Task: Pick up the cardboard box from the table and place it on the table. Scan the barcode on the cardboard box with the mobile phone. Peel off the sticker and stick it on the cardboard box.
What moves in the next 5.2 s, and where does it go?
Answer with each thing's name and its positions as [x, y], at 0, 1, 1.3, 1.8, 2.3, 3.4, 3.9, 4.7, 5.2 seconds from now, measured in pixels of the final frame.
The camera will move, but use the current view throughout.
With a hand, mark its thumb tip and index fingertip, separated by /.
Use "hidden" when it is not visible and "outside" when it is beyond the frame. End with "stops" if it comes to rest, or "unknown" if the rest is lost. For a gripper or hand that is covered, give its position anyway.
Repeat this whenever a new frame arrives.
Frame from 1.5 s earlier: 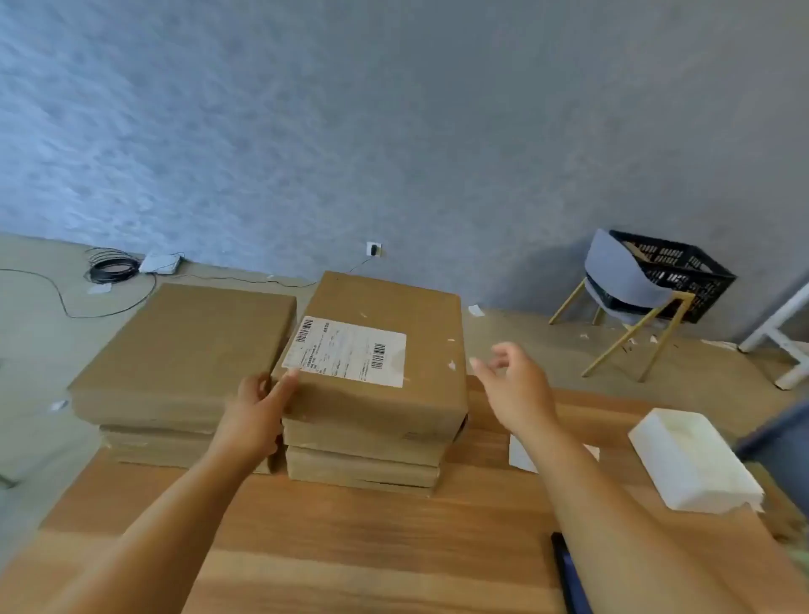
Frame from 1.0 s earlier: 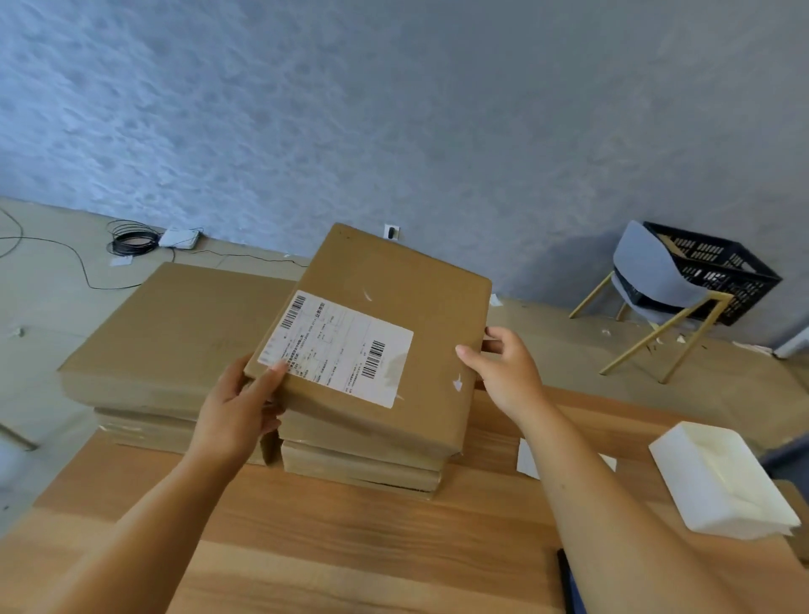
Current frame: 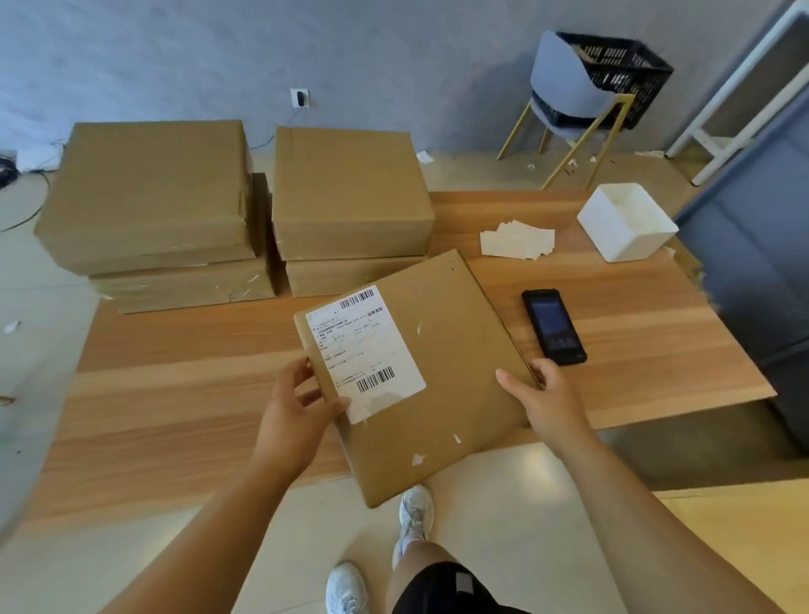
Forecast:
cardboard box with large corner shipping label: [415, 373] [437, 364] stops
black mobile phone: [554, 327] [554, 327] [543, 332] [546, 311] [511, 344] [556, 362] [582, 344] [583, 329] [583, 329]
left hand: [345, 395]/[314, 352] [460, 352]/[454, 332] [488, 341]/[468, 327] [453, 359]/[455, 332] [394, 403]/[364, 373] [416, 381]/[405, 360] [488, 321]/[474, 287] [487, 280]/[477, 279] [486, 283]/[473, 280]
right hand: [494, 371]/[507, 361] [555, 341]/[578, 330] [524, 338]/[568, 315] [530, 324]/[561, 295] [525, 384]/[521, 325] [547, 394]/[558, 341] [564, 356]/[593, 339] [532, 248]/[539, 246] [521, 252]/[528, 252]

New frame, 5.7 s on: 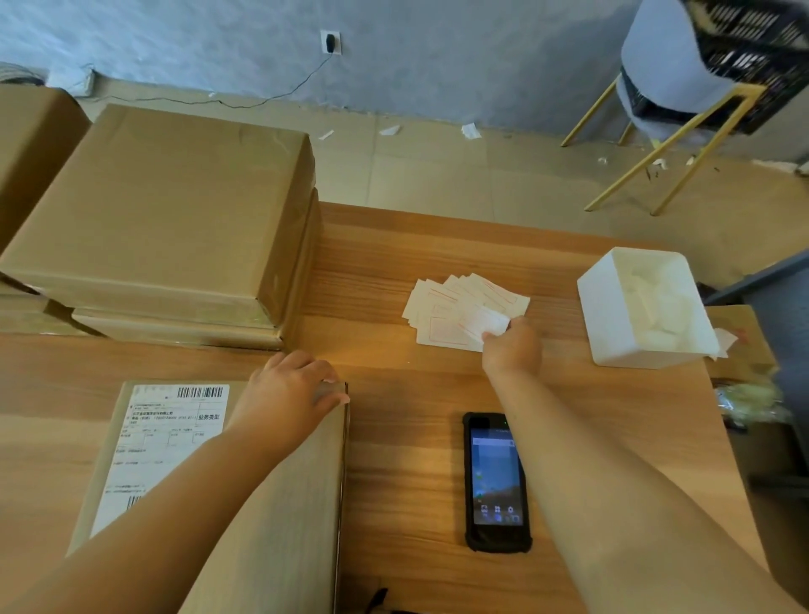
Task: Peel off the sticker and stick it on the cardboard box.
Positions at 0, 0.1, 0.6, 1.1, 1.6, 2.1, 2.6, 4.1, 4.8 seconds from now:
white sticker with red print: [475, 318] [475, 314] [363, 385] [247, 482] [224, 494] [226, 500] [224, 459] [167, 473] [202, 482]
left hand: [344, 396]/[333, 382] [337, 396]/[333, 380] [287, 423]/[285, 410] [175, 463]/[184, 475] [139, 499]/[159, 519] [150, 513]/[157, 537] [151, 499]/[162, 513] [155, 502]/[152, 521] [184, 493]/[187, 513]
right hand: [492, 332]/[500, 327] [493, 328]/[497, 327] [394, 390]/[383, 375] [302, 464]/[275, 462] [278, 451]/[273, 441] [279, 450]/[275, 443] [227, 482]/[295, 425] [203, 488]/[201, 471] [266, 462]/[249, 472]

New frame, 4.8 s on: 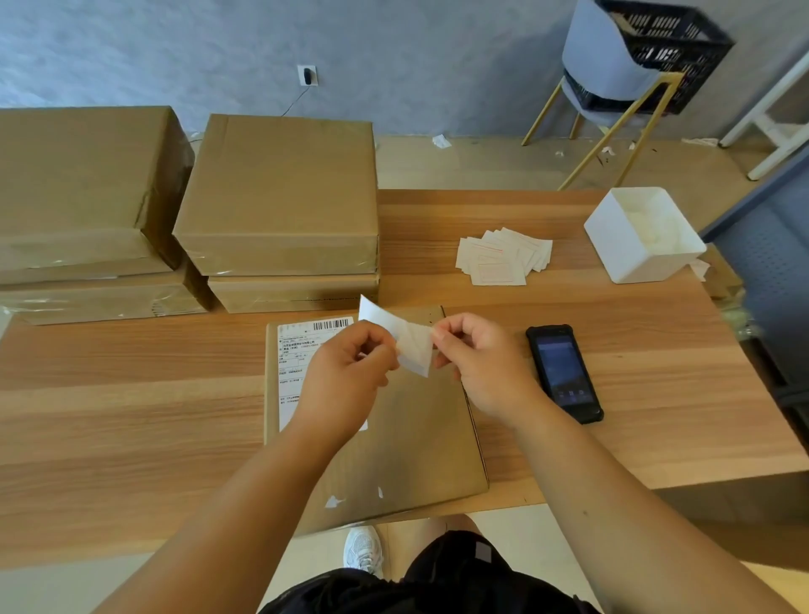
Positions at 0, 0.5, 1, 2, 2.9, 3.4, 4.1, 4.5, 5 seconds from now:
white sticker with red print: [402, 338] [515, 334] [654, 325] [712, 295] [532, 327] [431, 368] [408, 337] [405, 330] [402, 333]
translucent sticker backing paper: [386, 332] [438, 332] [558, 247] [664, 225] hidden hidden hidden hidden hidden
left hand: [386, 352]/[400, 356] [391, 330]/[394, 335] [569, 273]/[575, 270] [646, 235]/[630, 223] [530, 320]/[542, 309] [402, 366]/[407, 357] [370, 335]/[367, 333] [367, 330]/[372, 314] [381, 333]/[370, 315]
right hand: [433, 329]/[425, 335] [567, 327]/[556, 333] [679, 300]/[680, 308] [723, 280]/[728, 283] [537, 313]/[534, 313] [460, 363]/[459, 352] [444, 330]/[431, 320] [433, 320]/[423, 313] [417, 323]/[417, 298]

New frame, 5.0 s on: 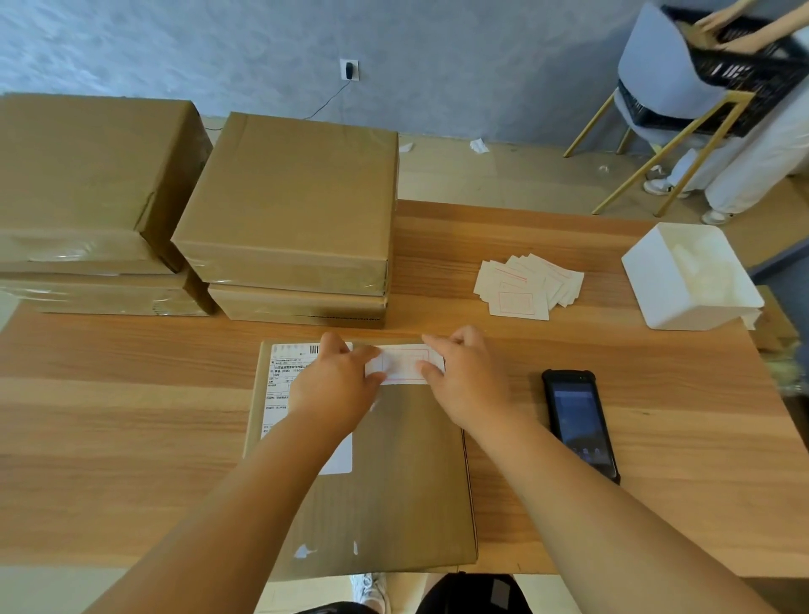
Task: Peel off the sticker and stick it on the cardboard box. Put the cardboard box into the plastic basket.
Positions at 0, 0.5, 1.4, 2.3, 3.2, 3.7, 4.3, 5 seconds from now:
cardboard box with large corner shipping label: [362, 453] [362, 453] [363, 455] outside outside outside outside outside
white sticker with red print: [404, 365] [405, 364] [392, 350] outside outside outside outside outside
left hand: [380, 365]/[372, 342] [352, 370]/[349, 351] [244, 411]/[236, 405] unknown
right hand: [421, 358]/[425, 328] [454, 365]/[452, 343] [427, 349]/[422, 338] outside outside outside outside outside

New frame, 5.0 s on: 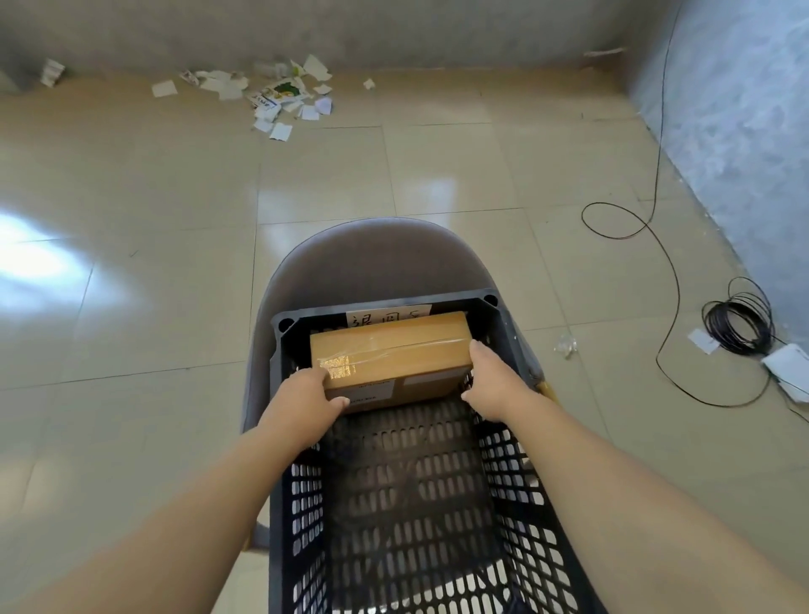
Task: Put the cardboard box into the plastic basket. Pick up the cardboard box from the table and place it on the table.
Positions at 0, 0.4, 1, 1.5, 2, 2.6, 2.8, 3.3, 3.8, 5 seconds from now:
cardboard box with large corner shipping label: [392, 361] [395, 380] [378, 394] [378, 394] hidden hidden hidden hidden hidden hidden
white sticker with red print: [434, 377] [436, 407] [431, 407] [431, 407] hidden hidden hidden hidden hidden hidden
left hand: [346, 394]/[331, 373] [336, 419]/[326, 401] outside outside unknown
right hand: [465, 390]/[470, 336] [474, 410]/[477, 392] outside unknown

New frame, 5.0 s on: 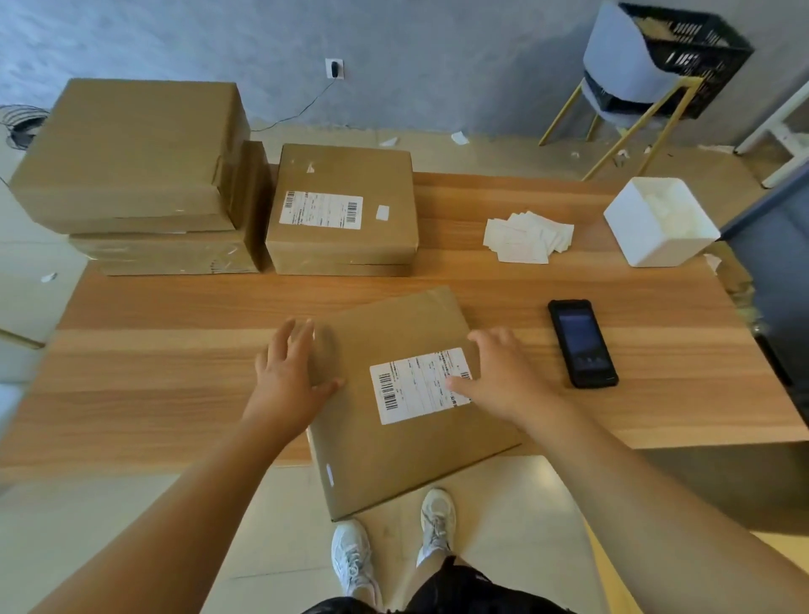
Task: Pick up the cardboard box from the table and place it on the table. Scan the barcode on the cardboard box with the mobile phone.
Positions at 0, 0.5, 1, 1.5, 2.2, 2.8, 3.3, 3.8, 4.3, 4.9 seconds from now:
black mobile phone: [583, 343] [583, 343] [583, 343] [583, 343] [575, 343] [577, 329] [563, 405] [574, 411] [611, 379] [587, 354]
cardboard box with narrow shipping label: [411, 399] [425, 382] [445, 365] [436, 361] stops
left hand: [341, 376]/[306, 316] [356, 391]/[327, 355] [373, 378]/[360, 348] [457, 345]/[454, 331] [502, 344]/[504, 315] [421, 390]/[423, 361] [412, 397]/[391, 348] [413, 395]/[392, 349] [470, 350]/[454, 328] [505, 325]/[489, 305]
right hand: [443, 377]/[464, 332] [494, 357]/[526, 337] [489, 340]/[505, 311] [575, 366]/[581, 361] [552, 352]/[592, 331] [558, 359]/[586, 308] [567, 452]/[565, 386] [581, 457]/[578, 393] [583, 392]/[620, 368] [563, 363]/[602, 339]

